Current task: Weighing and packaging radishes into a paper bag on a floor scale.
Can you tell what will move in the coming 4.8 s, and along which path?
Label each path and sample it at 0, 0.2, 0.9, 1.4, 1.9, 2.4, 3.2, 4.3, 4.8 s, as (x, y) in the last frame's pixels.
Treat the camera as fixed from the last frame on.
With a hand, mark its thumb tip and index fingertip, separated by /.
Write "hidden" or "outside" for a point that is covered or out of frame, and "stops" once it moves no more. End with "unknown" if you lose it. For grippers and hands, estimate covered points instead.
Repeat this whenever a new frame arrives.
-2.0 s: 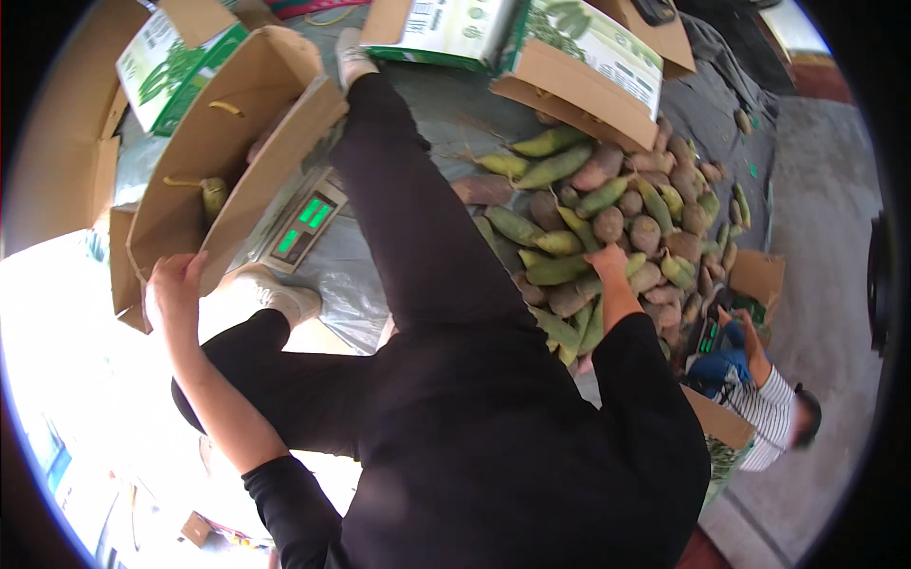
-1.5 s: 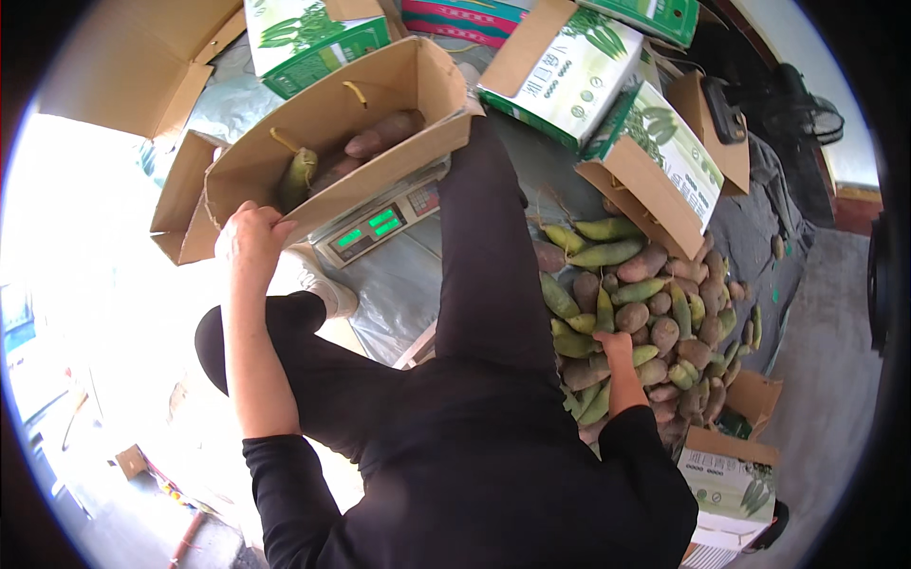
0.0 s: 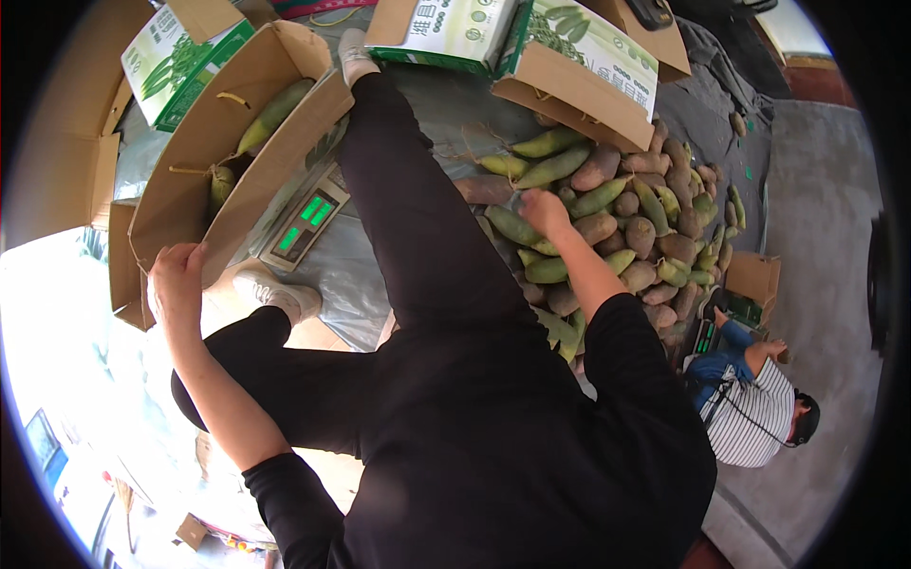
open cardboard radish box with yellow handles: (239, 154) (237, 153) (237, 160) (241, 174) (242, 185) (240, 166) stops
left hand: (200, 247)/(196, 249) (199, 239)/(192, 247) (208, 222)/(201, 237) (210, 210)/(201, 228) (204, 215)/(196, 220) (407, 387)/(400, 373) (377, 346)/(362, 338) (381, 448)/(377, 438) (368, 443)/(360, 436)
right hand: (521, 210)/(524, 198) (543, 252)/(539, 236) (548, 249)/(541, 242) (576, 249)/(562, 237) (580, 253)/(563, 240) (552, 250)/(553, 242) (474, 293)/(475, 291) (539, 336)/(538, 329) (507, 330)/(512, 321)

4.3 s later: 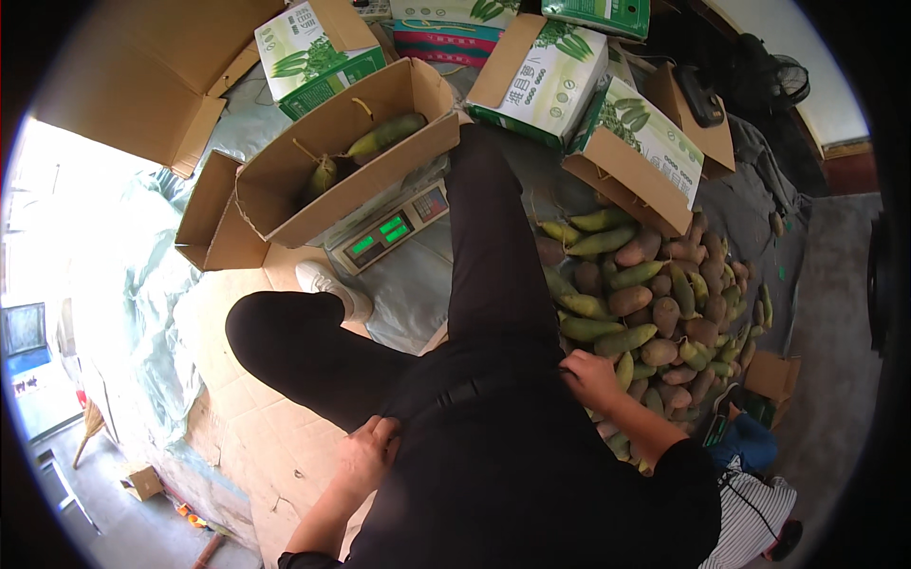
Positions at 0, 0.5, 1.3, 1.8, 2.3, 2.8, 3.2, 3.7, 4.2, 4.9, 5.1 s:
green radish: (584, 306) (584, 306) (584, 306) (584, 306) (584, 306) (579, 297) (583, 195) (354, 107) hidden hidden hidden
green radish: (591, 329) (591, 329) (591, 329) (591, 329) (591, 329) (591, 329) (591, 329) (591, 329) (591, 329) (591, 329) (571, 321)
left hand: (397, 441)/(396, 430) (384, 435)/(380, 426) (407, 395)/(411, 376) (362, 308)/(361, 288) (298, 196)/(300, 184) (327, 209)/(326, 194) (316, 221)/(321, 203) (310, 217)/(325, 203) (310, 212)/(314, 205) (308, 215)/(310, 208) (315, 212)/(315, 206)
right hand: (565, 376)/(565, 369) (539, 359)/(545, 352) (506, 358)/(501, 354) (587, 269)/(587, 264) (582, 314)/(572, 297) (593, 313)/(585, 293) (608, 210)/(622, 186) (368, 116)/(373, 83) (546, 147)/(549, 135) (565, 324)/(565, 310) (577, 338)/(574, 322)

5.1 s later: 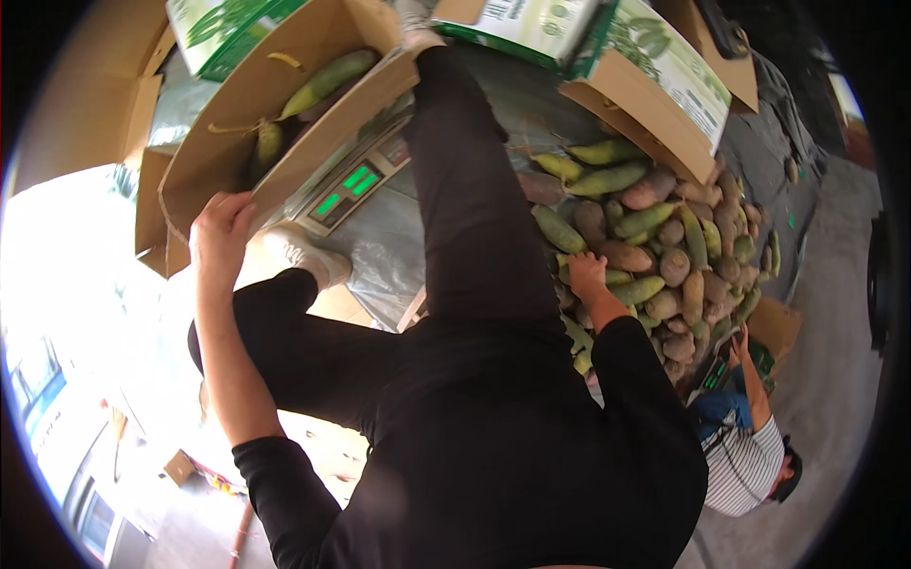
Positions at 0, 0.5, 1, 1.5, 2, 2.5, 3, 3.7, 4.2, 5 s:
open cardboard radish box with yellow handles: (289, 117) (278, 128) (274, 126) (281, 128) (287, 127) (288, 127) (283, 134) (271, 134) (259, 145) (275, 135)
green radish: (571, 272) (595, 250) (544, 26) (327, 108) stops
green radish: hidden (591, 288) (591, 288) (591, 288) (591, 288) (591, 288) (574, 272) (531, 12) (273, 150) (273, 150)
right hand: (578, 282)/(574, 264) (598, 247)/(612, 221) (602, 55)/(649, 6) (477, 59)/(486, 28) (595, 217)/(600, 206) (592, 285)/(585, 269) (592, 277)/(591, 255) (496, 50)/outside (236, 127)/(204, 91) (551, 245)/(549, 243)

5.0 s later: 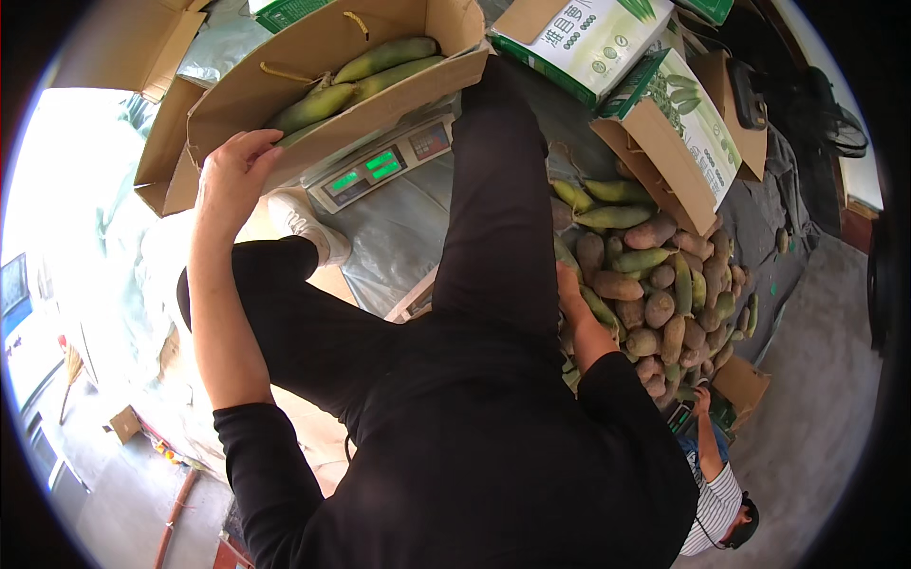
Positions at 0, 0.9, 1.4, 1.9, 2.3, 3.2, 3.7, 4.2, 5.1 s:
open cardboard radish box with yellow handles: (337, 88) (356, 77) (342, 87) (343, 80) (343, 77) (295, 96) (153, 299) (266, 394) (274, 400)
reddish-brown sweet potato: (616, 286) (630, 292) (605, 297) (595, 295) (597, 302) stops
left hand: (280, 148)/(280, 132) (261, 157)/(264, 142) (278, 155)/(280, 138) (281, 152)/(281, 137) (228, 131)/(212, 110) (234, 167)/(228, 171) (193, 340)/(198, 340) (284, 436)/(284, 440) (314, 304)/(304, 293)
right hand: (549, 269)/(547, 268) (590, 270)/(592, 260) (610, 309)/(629, 284) (591, 311)/(615, 292) (598, 230)/(606, 226) (471, 21)/(487, 22) (244, 130)/(255, 122) (293, 328)/(296, 322) (615, 126)/(609, 127)

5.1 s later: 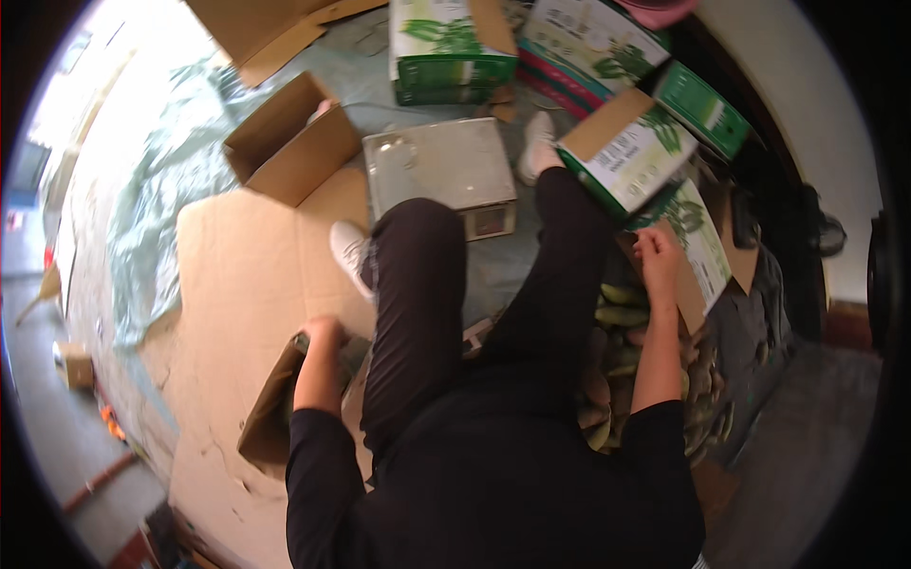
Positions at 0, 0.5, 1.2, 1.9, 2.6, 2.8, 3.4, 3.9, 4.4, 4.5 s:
open cardboard radish box with yellow handles: (292, 405) (267, 452) (350, 449) stops
open cardboard radish box with yellow handles: (690, 253) (690, 253) (687, 248) (689, 246) (709, 121) (586, 62) (503, 124) (509, 139) (485, 144) (485, 140)
left hand: (340, 335)/(330, 323) (328, 389)/(322, 383) (286, 290)/(284, 283) (422, 174)/(422, 166) (417, 174)/(415, 166) (421, 202)/(422, 189) (429, 211)/(432, 192) (394, 186)/(401, 147) (381, 176)/(389, 148) (375, 175)/(385, 150)
right hand: (639, 233)/(634, 233) (604, 285)/(603, 284) (657, 284)/(645, 284) (691, 282)/(688, 281) (734, 199)/(740, 185) (615, 141)/(615, 128) (475, 169)/(469, 164) (615, 263)/(616, 254) (573, 355)/(569, 358) (573, 348)/(569, 350)

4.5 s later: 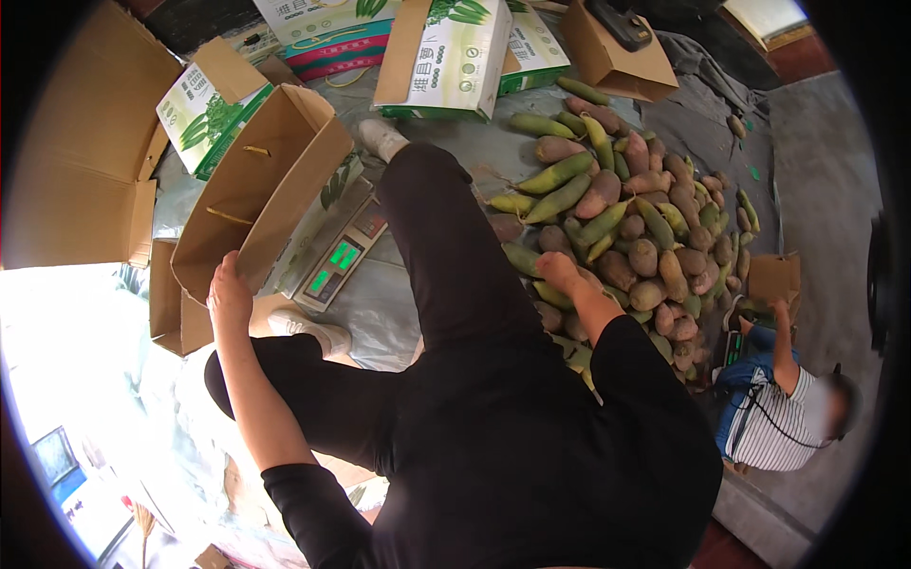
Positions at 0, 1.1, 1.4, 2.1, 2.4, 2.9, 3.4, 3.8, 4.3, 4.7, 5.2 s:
open cardboard radish box with yellow handles: (265, 193) (269, 194) (267, 192) (270, 203) (269, 200) (269, 212) (277, 202) stops
green radish with long root: (558, 199) (567, 179) (563, 183) (500, 128) (409, 21) hidden hidden hidden hidden hidden hidden
left hand: (242, 274)/(235, 249) (246, 278)/(242, 262) (251, 276)/(249, 264) (251, 281)/(259, 267) (250, 281)/(258, 263) (250, 280)/(257, 269) (250, 283)/(250, 265) (245, 284)/(247, 269) (246, 284)/(245, 271) (247, 288)/(244, 272) (255, 285)/(256, 271)
right hand: (541, 261)/(540, 264) (539, 224)/(536, 223) (538, 224)/(537, 224) (551, 111)/(552, 110) outside (238, 184)/(239, 183) (267, 209)/(263, 202) (444, 109)/(440, 102) (573, 241)/(576, 243) (590, 230)/(595, 237) (587, 220)/(579, 228)

